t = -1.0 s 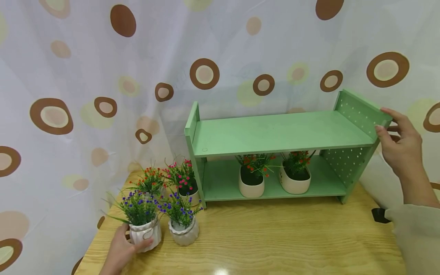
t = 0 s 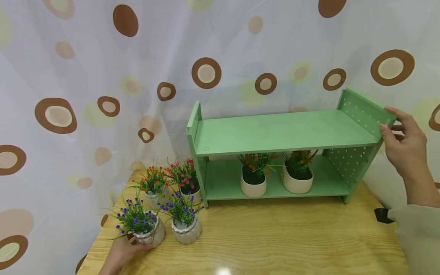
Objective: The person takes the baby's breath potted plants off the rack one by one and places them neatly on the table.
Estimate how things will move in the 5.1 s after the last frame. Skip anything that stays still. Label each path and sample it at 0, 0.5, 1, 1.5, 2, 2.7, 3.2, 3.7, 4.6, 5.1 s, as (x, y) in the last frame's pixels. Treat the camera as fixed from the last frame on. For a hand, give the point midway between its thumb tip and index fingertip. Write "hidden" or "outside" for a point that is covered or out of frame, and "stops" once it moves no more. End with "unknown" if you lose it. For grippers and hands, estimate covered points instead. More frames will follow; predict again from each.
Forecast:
orange flowers in smooth cream pot: (254, 176) (254, 176) (254, 176) (254, 176) (254, 176) (256, 175) (256, 176) (253, 184) (231, 208) (227, 214)
left hand: (154, 226) (154, 227) (125, 217) (206, 196) (251, 179) (259, 172) (260, 174) (258, 183) (233, 204) (231, 209)

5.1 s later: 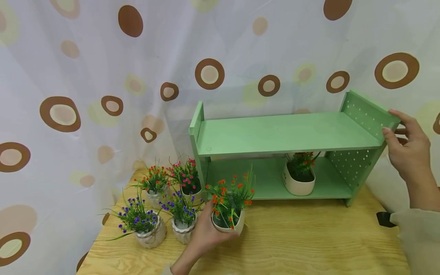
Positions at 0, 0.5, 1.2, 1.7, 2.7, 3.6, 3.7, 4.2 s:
orange flowers in smooth cream pot: (228, 215) (233, 219) (235, 224) (236, 226) stops
left hand: (232, 210) (236, 214) (240, 219) (236, 221) (235, 222) (246, 206) (254, 206) (303, 212)

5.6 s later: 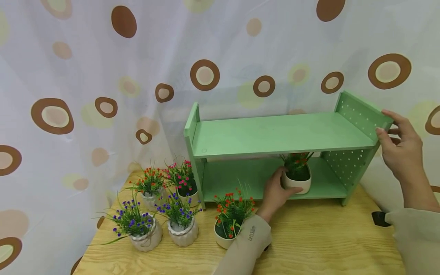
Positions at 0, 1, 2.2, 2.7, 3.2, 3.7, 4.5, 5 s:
orange flowers in smooth cream pot: (297, 173) (300, 189) (299, 214) (299, 217) (298, 226) (293, 227) (289, 220) (288, 221)
left hand: (298, 177) (299, 197) (296, 222) (296, 225) (295, 232) (290, 231) (285, 225) (285, 222)

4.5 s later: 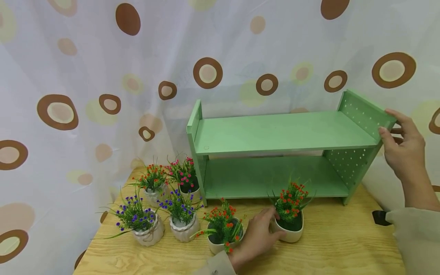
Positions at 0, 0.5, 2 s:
left hand: (286, 223) (286, 220) (260, 176)

